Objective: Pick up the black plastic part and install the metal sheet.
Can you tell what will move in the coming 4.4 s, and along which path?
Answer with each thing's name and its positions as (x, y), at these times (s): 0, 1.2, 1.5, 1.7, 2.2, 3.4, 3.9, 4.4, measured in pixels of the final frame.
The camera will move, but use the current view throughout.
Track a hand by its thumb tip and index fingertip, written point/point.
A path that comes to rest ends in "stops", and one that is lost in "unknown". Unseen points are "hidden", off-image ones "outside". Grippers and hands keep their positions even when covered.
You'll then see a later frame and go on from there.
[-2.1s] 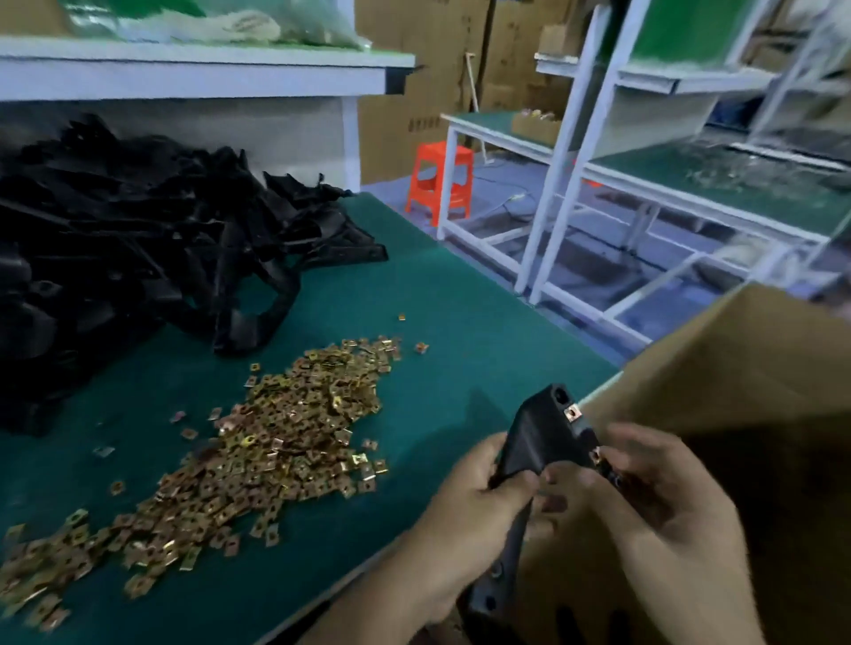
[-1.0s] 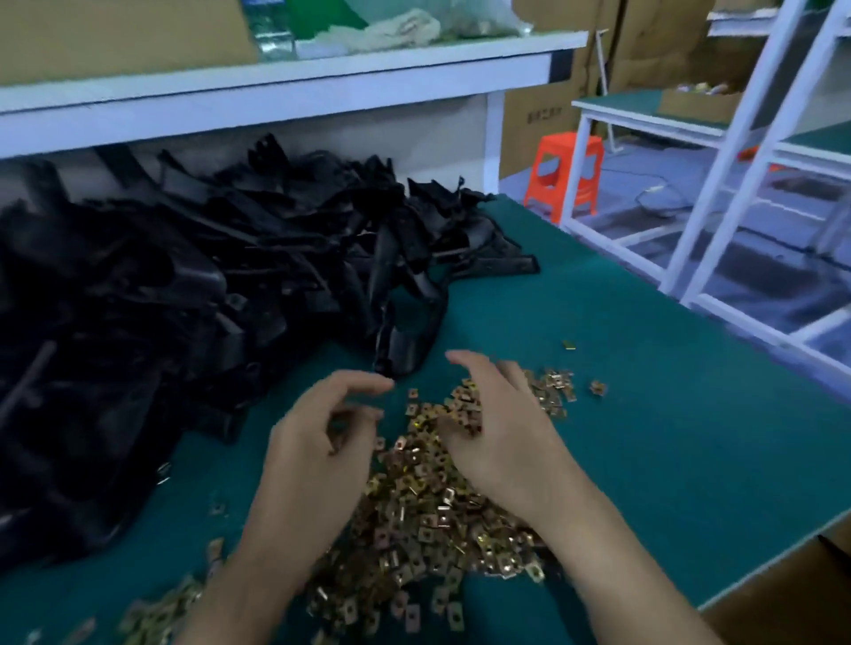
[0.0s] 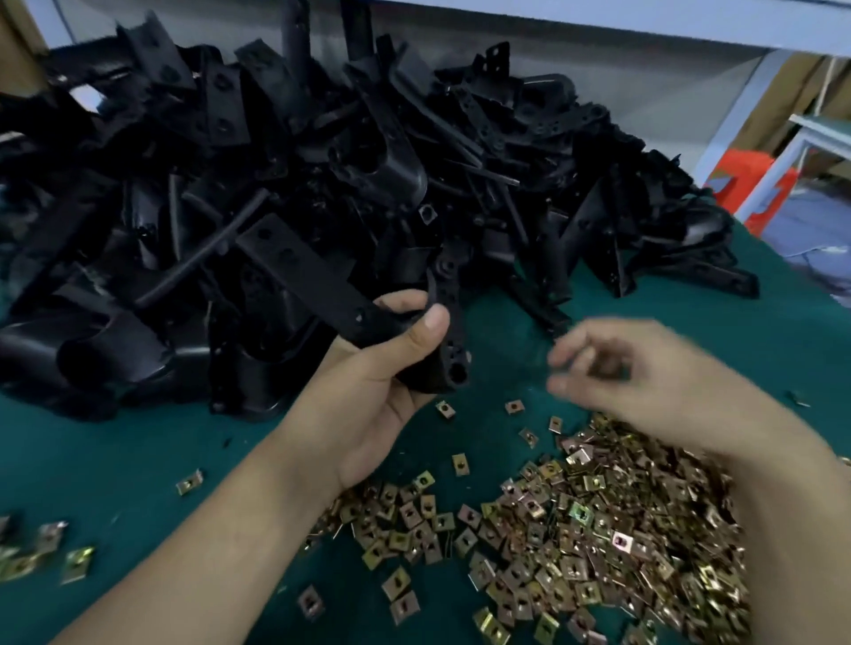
black plastic bracket: (388, 332) (398, 348) (405, 348) (406, 348) (406, 351) (408, 359) (413, 355) (408, 351)
small brass metal clip: hidden (505, 357) (506, 358) (515, 337) (490, 339) hidden (484, 338) (472, 320)
left hand: (440, 322)/(427, 313) (446, 335)/(439, 330) (459, 343)/(445, 337) (457, 343)/(449, 342) (459, 342)/(450, 344) (466, 350)/(455, 356) (460, 342)/(465, 341) (455, 352)/(454, 323)
right hand: (540, 383)/(543, 369) (517, 372)/(499, 340) (496, 374)/(477, 353) (514, 353)/(493, 329) (505, 341)/(483, 322) (489, 344)/(454, 350) (579, 384)/(579, 381) (552, 351)/(546, 347)

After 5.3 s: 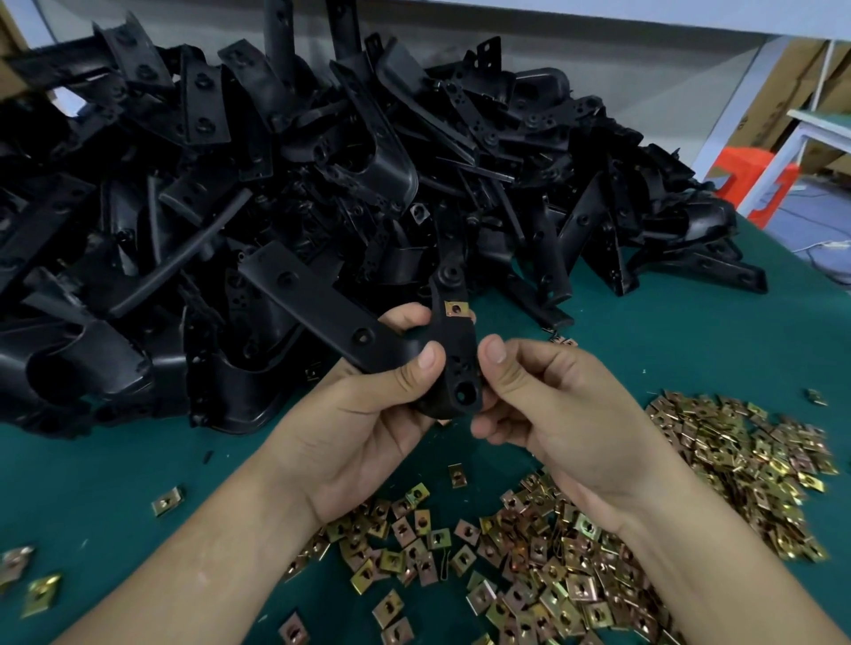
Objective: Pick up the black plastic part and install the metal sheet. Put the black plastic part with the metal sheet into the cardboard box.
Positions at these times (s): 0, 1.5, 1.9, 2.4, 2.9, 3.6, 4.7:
black plastic bracket: (391, 354) (458, 323) (716, 376) outside hidden hidden hidden
black plastic bracket: hidden hidden hidden hidden hidden (553, 292) (417, 302)
small brass metal clip: (457, 310) (530, 292) outside hidden hidden hidden hidden
left hand: (449, 359)/(442, 315) (414, 307)/(420, 264) (629, 323)/(656, 274) outside outside (440, 310)/(462, 289) (370, 252)/(363, 234)
right hand: (489, 341)/(469, 390) (519, 332)/(527, 278) outside unknown

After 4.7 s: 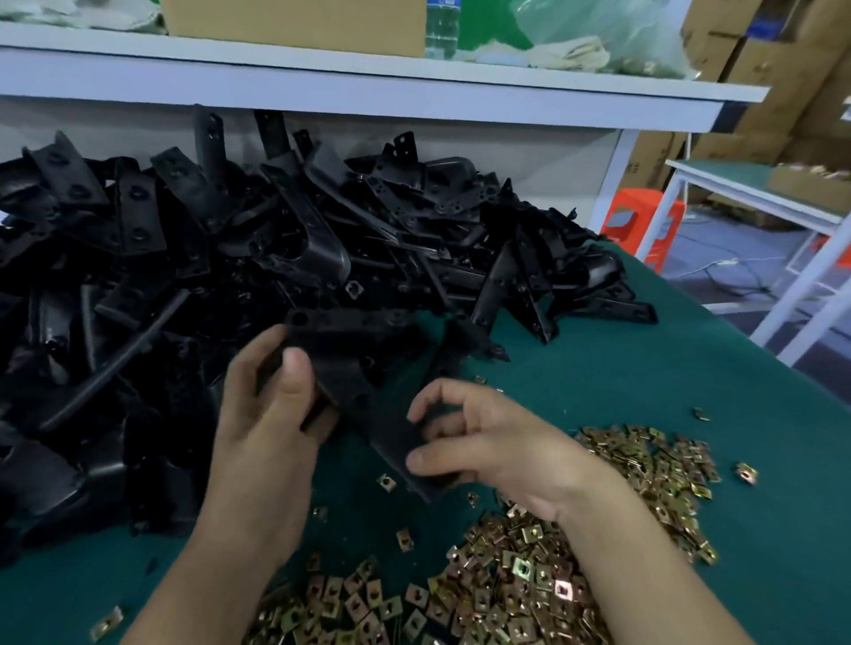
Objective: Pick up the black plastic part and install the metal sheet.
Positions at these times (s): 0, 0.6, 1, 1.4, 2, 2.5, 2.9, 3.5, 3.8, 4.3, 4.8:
black plastic bracket: (351, 386) (313, 440) (320, 454) (345, 488) (340, 494) (338, 498) (322, 477) (318, 470) (334, 486) (330, 497) (340, 509)
small brass metal clip: hidden hidden hidden (419, 412) (416, 403) (395, 409) (359, 384) (348, 380) (370, 396) (372, 407) (386, 424)
left hand: (303, 353)/(298, 328) (328, 369)/(338, 372) (345, 385)/(358, 383) (382, 424)/(403, 407) (390, 437)/(397, 415) (391, 437)/(391, 414) (363, 398)/(368, 381) (339, 384)/(368, 369) (376, 404)/(391, 391) (372, 417)/(389, 403) (387, 437)/(397, 433)
right hand: (410, 467)/(406, 428) (428, 481)/(420, 468) (432, 441)/(415, 447) (433, 412)/(412, 396) (423, 418)/(406, 399) (401, 409)/(378, 423) (432, 379)/(409, 378) (439, 451)/(431, 443) (426, 412)/(414, 402) (410, 433)/(405, 459) (407, 466)/(444, 489)

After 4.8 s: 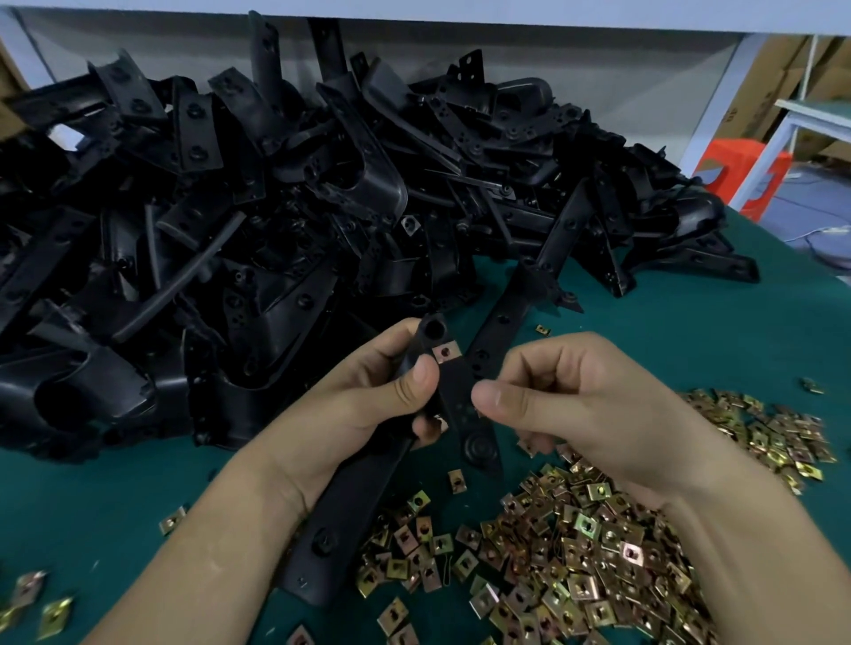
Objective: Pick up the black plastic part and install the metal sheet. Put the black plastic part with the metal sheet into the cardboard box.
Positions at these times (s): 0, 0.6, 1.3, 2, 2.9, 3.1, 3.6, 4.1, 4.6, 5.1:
black plastic bracket: (394, 436) (391, 424) (503, 408) outside hidden hidden hidden hidden hidden hidden
black plastic bracket: (507, 315) (507, 315) (507, 315) (507, 315) (507, 315) (507, 315) (518, 304) (459, 405) (427, 420) (425, 413)
small brass metal clip: (447, 352) (438, 339) (582, 310) hidden hidden hidden hidden hidden hidden hidden
left hand: (447, 365)/(456, 366) (440, 353)/(446, 347) (564, 383)/(551, 306) outside outside (828, 469)/outside (443, 338)/(467, 316) (504, 330)/(499, 315) (479, 332)/(481, 352) (477, 353)/(486, 328)
right hand: (470, 397)/(510, 427) (444, 376)/(440, 342) (563, 369)/(578, 296) unknown

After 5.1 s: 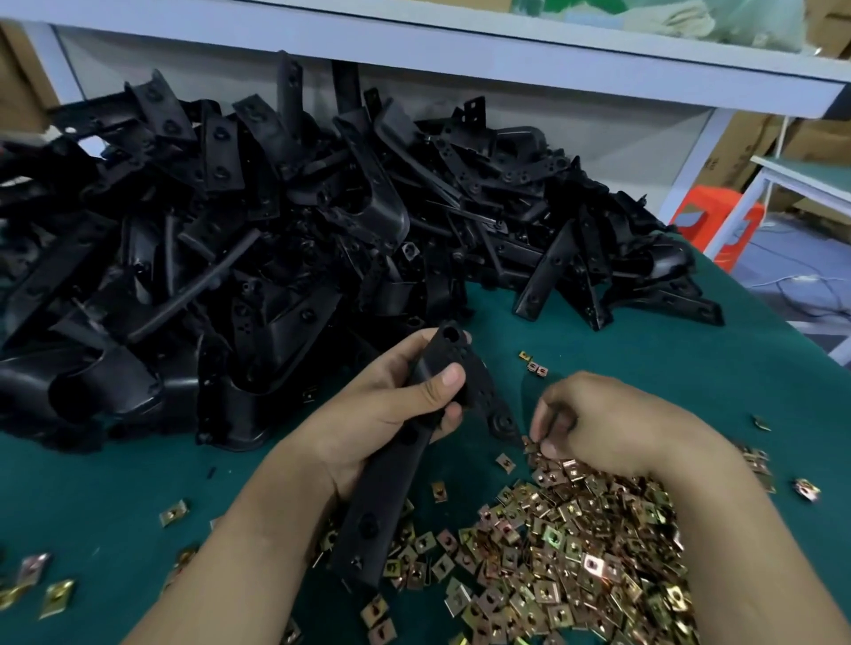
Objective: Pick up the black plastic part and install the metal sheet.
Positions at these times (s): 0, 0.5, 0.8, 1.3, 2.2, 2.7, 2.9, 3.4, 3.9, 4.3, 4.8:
black plastic bracket: (415, 426) (419, 429) (413, 426) (417, 435) (425, 440) (401, 405) (401, 405) (416, 427) (413, 422) (413, 404) (424, 410)
small brass metal clip: (532, 447) (499, 373) (501, 367) (489, 362) (473, 368) (439, 328) (435, 325) (458, 345) (451, 341) (439, 330) (451, 329)
small brass metal clip: hidden hidden hidden hidden hidden (518, 440) (523, 431) (496, 371) (482, 367) (473, 364) hidden
left hand: (465, 375)/(474, 352) (467, 384)/(479, 354) (463, 381)/(475, 353) (466, 379)/(492, 350) (482, 376)/(486, 356) (436, 340)/(451, 325) (438, 343)/(446, 323) (485, 404)/(478, 341) (469, 387)/(465, 344) (462, 368)/(446, 328) (471, 369)/(459, 334)
right hand: (543, 439)/(532, 440) (522, 387)/(503, 365) (516, 381)/(498, 359) (504, 372)/(484, 358) (471, 364)/(473, 374) (509, 449)/(513, 436) (513, 440)/(525, 432) (512, 372)/(497, 363) (498, 376)/(481, 369) (479, 351)/(464, 354) (486, 360)/(479, 342)

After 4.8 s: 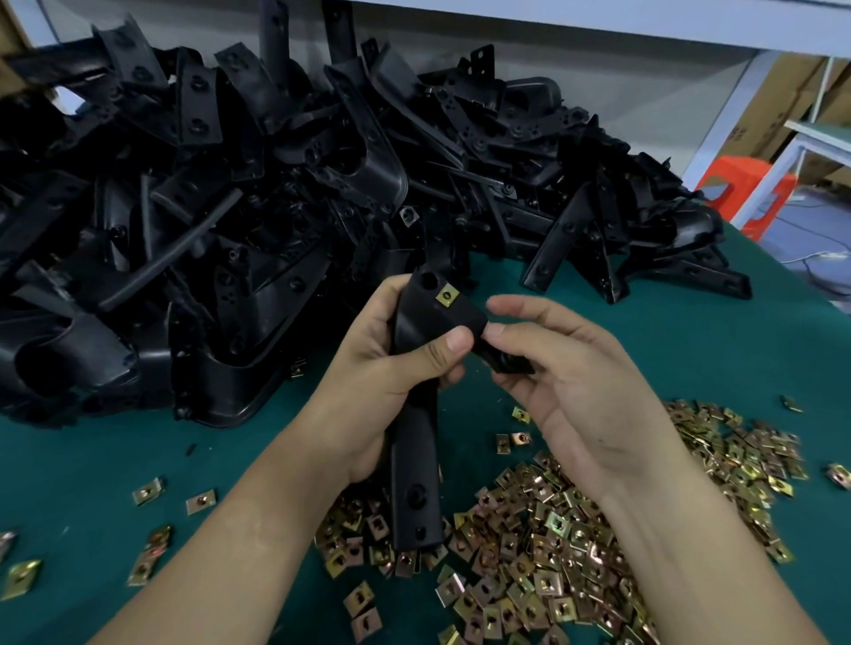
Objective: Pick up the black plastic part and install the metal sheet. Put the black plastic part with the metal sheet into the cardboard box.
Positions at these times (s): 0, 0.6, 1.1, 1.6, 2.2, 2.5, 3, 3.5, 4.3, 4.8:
black plastic bracket: (416, 386) (408, 383) (424, 384) (412, 366) (802, 624) outside outside hidden hidden hidden
small brass metal clip: (447, 295) (428, 283) (438, 287) (420, 260) outside outside outside hidden hidden hidden
small brass metal clip: hidden hidden hidden (478, 299) outside hidden hidden hidden hidden hidden
left hand: (468, 340)/(457, 301) (465, 324)/(444, 302) (469, 337)/(456, 295) (451, 308)/(444, 264) outside unknown
right hand: (487, 330)/(479, 310) (470, 321)/(471, 320) (494, 330)/(491, 308) (458, 337)/(472, 281) outside unknown

